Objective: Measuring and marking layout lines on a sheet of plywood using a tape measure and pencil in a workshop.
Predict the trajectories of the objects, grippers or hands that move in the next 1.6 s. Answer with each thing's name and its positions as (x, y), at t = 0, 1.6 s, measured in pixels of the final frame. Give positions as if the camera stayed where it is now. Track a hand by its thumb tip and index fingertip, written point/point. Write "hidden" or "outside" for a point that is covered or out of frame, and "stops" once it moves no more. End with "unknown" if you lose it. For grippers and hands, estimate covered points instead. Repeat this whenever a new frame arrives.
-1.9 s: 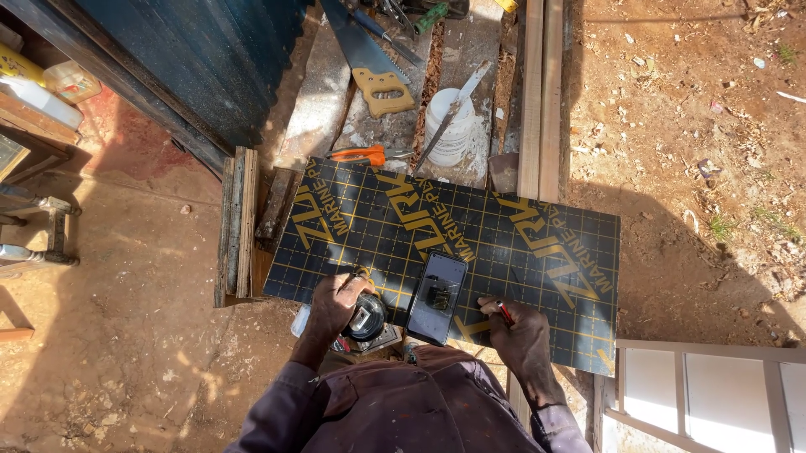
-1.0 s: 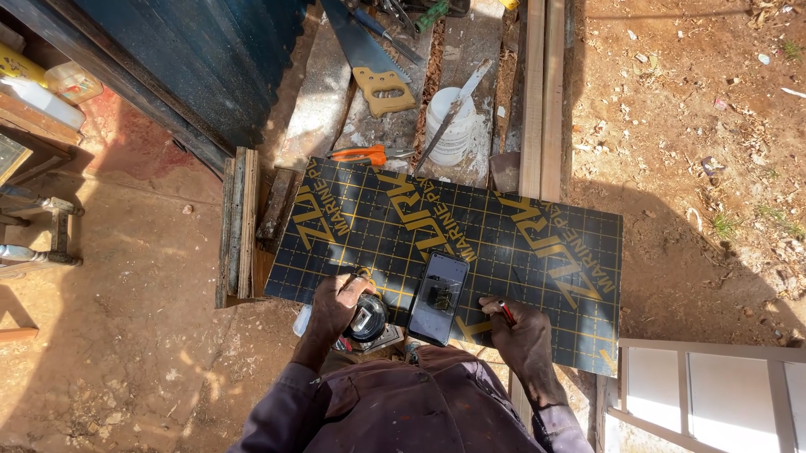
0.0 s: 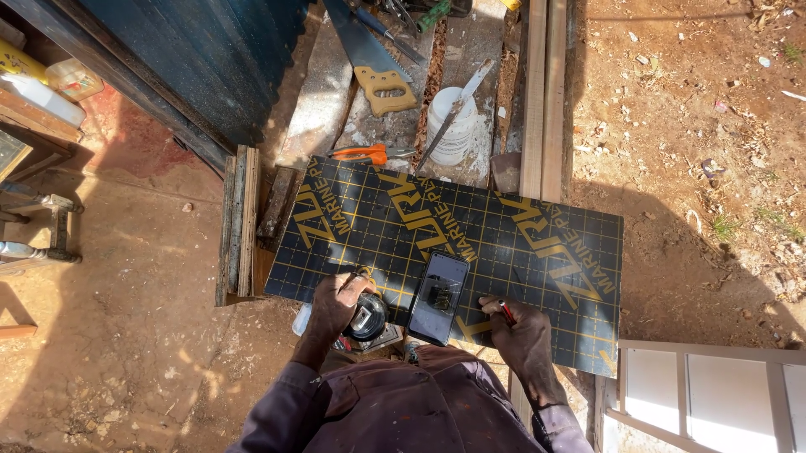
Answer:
black round tape measure: (366, 316) (390, 372)
red pencil: (508, 312) (455, 335)
left hand: (365, 283)/(374, 297) (440, 329)/(428, 343)
right hand: (499, 314)/(484, 311) (417, 355)/(419, 311)

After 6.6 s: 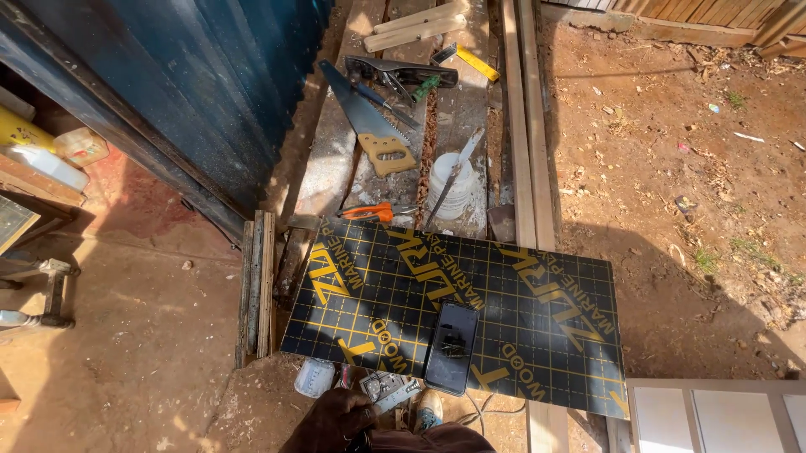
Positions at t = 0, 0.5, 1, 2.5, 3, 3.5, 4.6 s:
black round tape measure: (356, 443) (365, 435) (366, 448) outside stops
left hand: (381, 406)/(368, 428) (369, 410)/(367, 391) (378, 407)/(385, 411) (374, 438)/(365, 449) (379, 433)/(368, 442) (381, 433)/(368, 443) (385, 424)/(369, 441)

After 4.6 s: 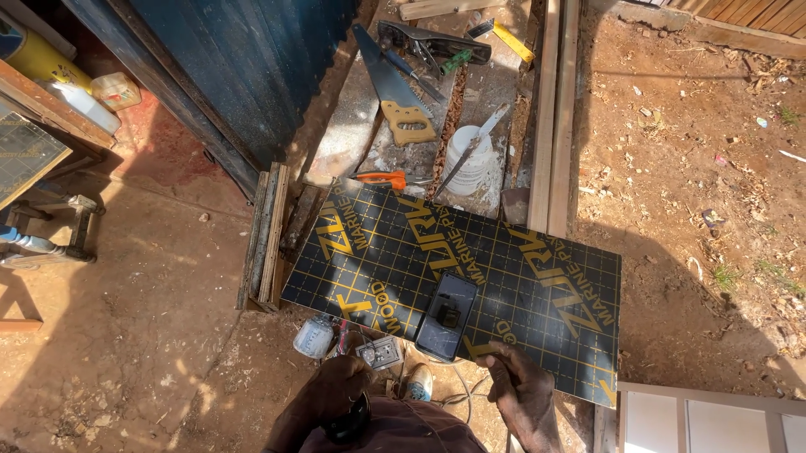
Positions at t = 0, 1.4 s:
black round tape measure: (349, 418) (381, 296)
left hand: (371, 376)/(353, 388) (389, 261)/(378, 267)
right hand: (490, 362)/(490, 343) (544, 400)/(543, 391)

